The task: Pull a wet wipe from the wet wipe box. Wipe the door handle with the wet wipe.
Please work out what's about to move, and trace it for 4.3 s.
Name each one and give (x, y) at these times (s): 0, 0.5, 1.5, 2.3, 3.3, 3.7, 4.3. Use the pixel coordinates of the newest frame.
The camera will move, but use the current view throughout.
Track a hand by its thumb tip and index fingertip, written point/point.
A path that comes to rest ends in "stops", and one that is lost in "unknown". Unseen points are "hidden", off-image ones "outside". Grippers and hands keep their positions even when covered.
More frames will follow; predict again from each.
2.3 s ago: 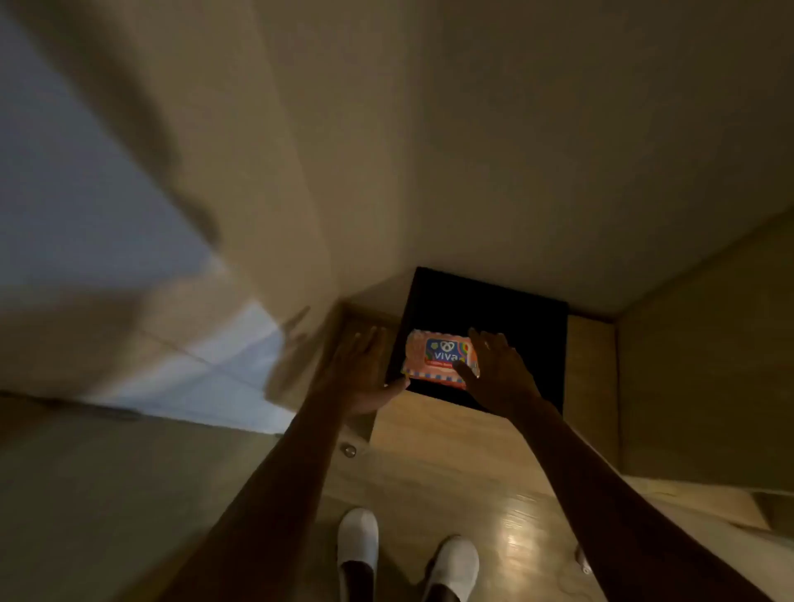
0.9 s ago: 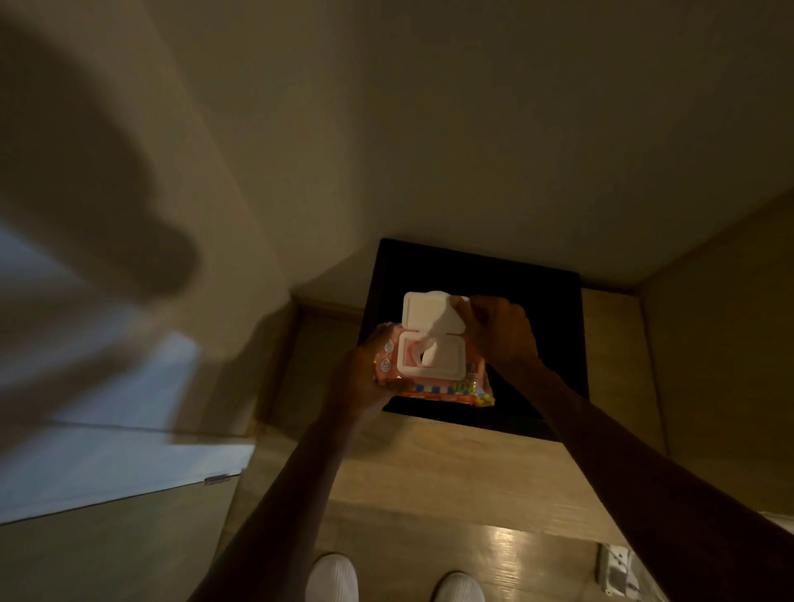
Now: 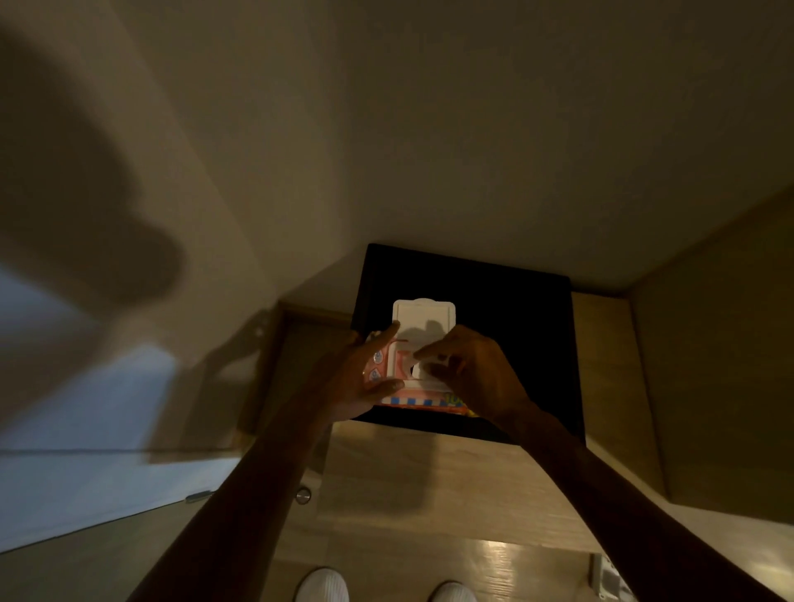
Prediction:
white wet wipe: (418, 369) (446, 367) (444, 367) (474, 348) outside hidden hidden
left hand: (403, 381)/(395, 320) (404, 383)/(394, 320) (406, 383)/(412, 321) (411, 385)/(411, 323) (495, 252)/(502, 172) unknown
right hand: (430, 365)/(422, 351) (466, 384)/(460, 373) (453, 369)/(457, 352) (510, 318)/(496, 315) unknown

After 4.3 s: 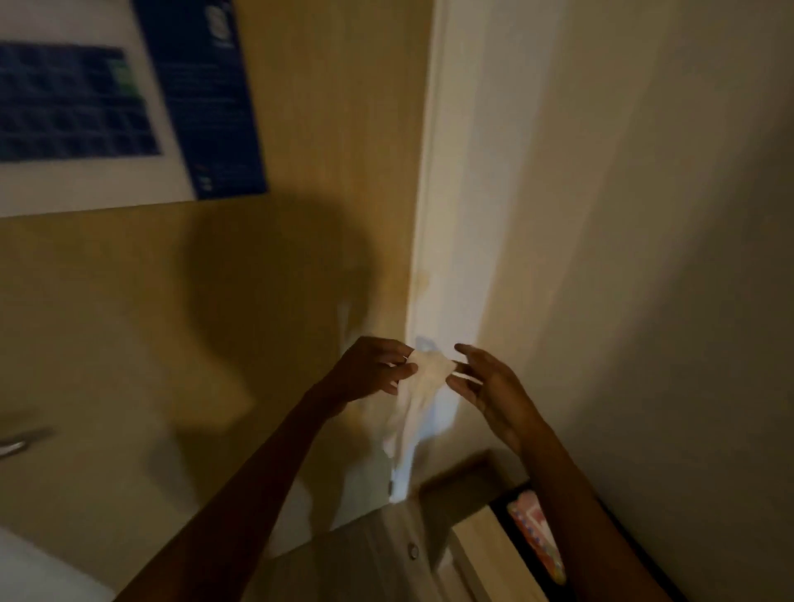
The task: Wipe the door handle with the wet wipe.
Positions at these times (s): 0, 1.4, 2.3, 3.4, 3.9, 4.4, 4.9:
white wet wipe: (416, 397) outside outside outside outside outside outside
left hand: (419, 368)/(417, 359) outside outside outside outside outside outside
right hand: (466, 354)/(454, 350) (5, 466)/outside outside (3, 442)/(13, 449) outside outside outside

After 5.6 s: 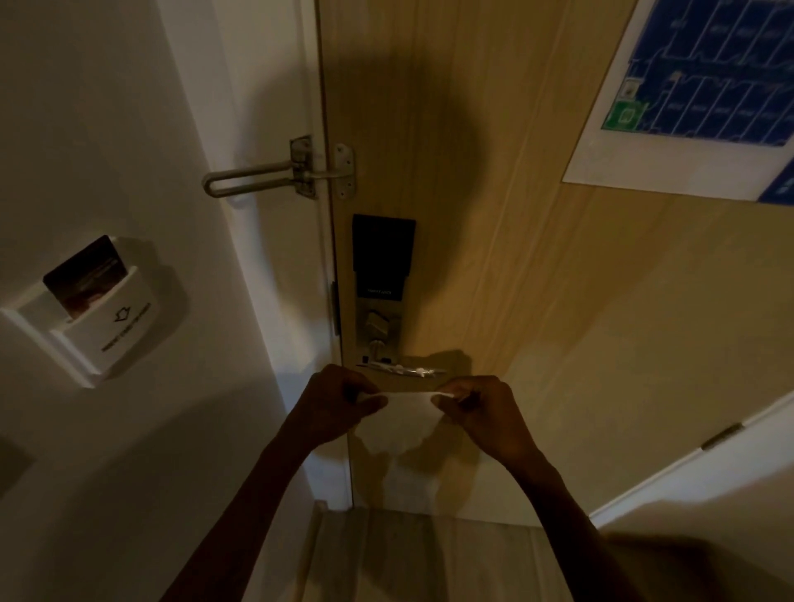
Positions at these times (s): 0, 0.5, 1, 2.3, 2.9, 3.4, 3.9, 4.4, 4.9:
white wet wipe: (406, 417) (407, 374) (397, 377) (402, 387) (395, 390) (404, 393) (415, 393) (447, 397) (456, 363)
left hand: (387, 399)/(380, 395) (383, 356)/(372, 356) (366, 356)/(366, 352) (366, 363)/(366, 355) (364, 368)/(361, 359) (370, 362)/(363, 356) (368, 365)/(369, 351) stops
right hand: (434, 399)/(432, 397) (438, 352)/(444, 352) (417, 353)/(418, 341) (405, 384)/(404, 372) (394, 376)/(388, 375) (405, 389)/(401, 374) (413, 372)/(405, 356) (446, 372)/(443, 375) (461, 344)/(455, 335)

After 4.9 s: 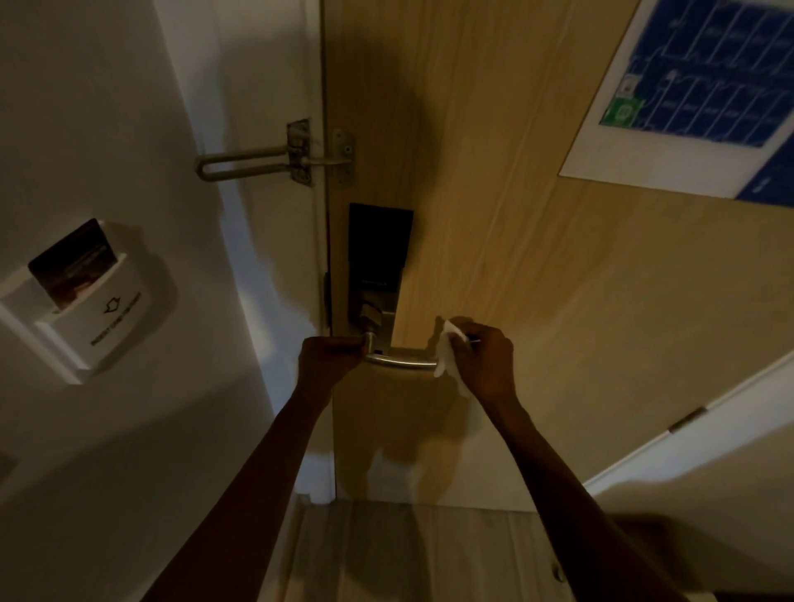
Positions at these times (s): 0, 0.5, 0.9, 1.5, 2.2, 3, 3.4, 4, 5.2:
white wet wipe: (449, 354) (429, 365) (433, 369) (421, 373) (427, 374) (434, 373) (404, 372) (400, 367) (371, 366)
right hand: (454, 335)/(448, 326) (426, 347)/(426, 333) (426, 349)/(422, 360) (419, 370)/(422, 381) (417, 375)/(416, 357) (436, 380)/(443, 367) (403, 373)/(410, 358) (395, 359)/(403, 374) (366, 361)/(367, 358)

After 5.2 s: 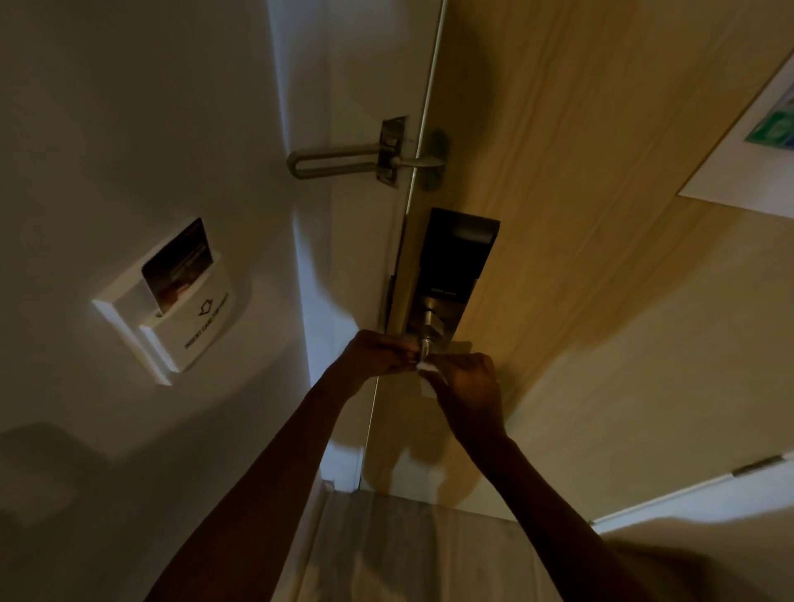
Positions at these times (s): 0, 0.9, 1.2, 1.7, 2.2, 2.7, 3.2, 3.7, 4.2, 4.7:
white wet wipe: (428, 376) (459, 375) (463, 381) (469, 392) (481, 394) (481, 395) (484, 387) (477, 381) (478, 381) (439, 377)
right hand: (424, 371)/(425, 368) (462, 381)/(461, 381) (440, 380)/(437, 373) (471, 367)/(466, 383) (497, 382)/(500, 377) (497, 383)/(502, 382) (486, 367)/(481, 367) (477, 384)/(481, 389) (481, 391)/(482, 380) (439, 377)/(451, 369)

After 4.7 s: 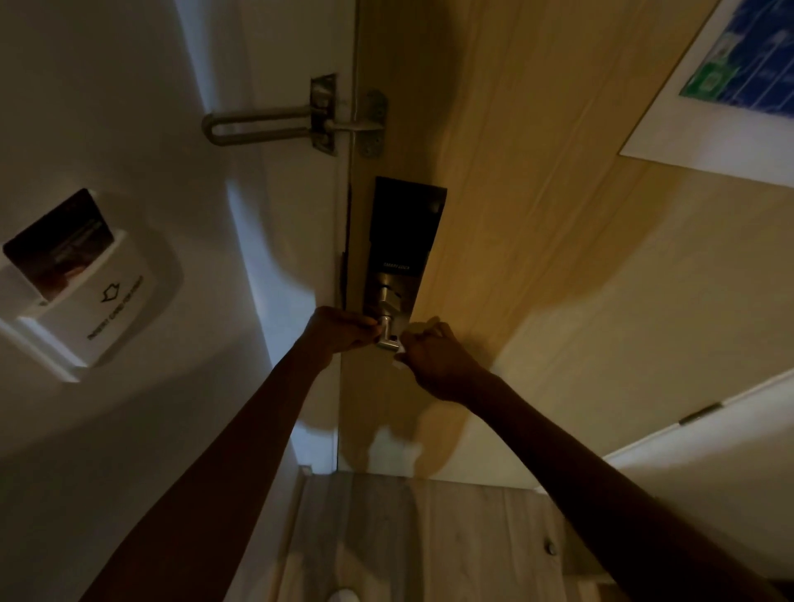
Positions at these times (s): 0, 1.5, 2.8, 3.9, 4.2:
white wet wipe: (401, 354) (390, 346) (420, 359) (457, 358) (467, 364)
right hand: (400, 354)/(412, 345) (392, 352)/(408, 344) (420, 365)/(431, 352) (448, 354)/(451, 347) (461, 353)/(461, 371)

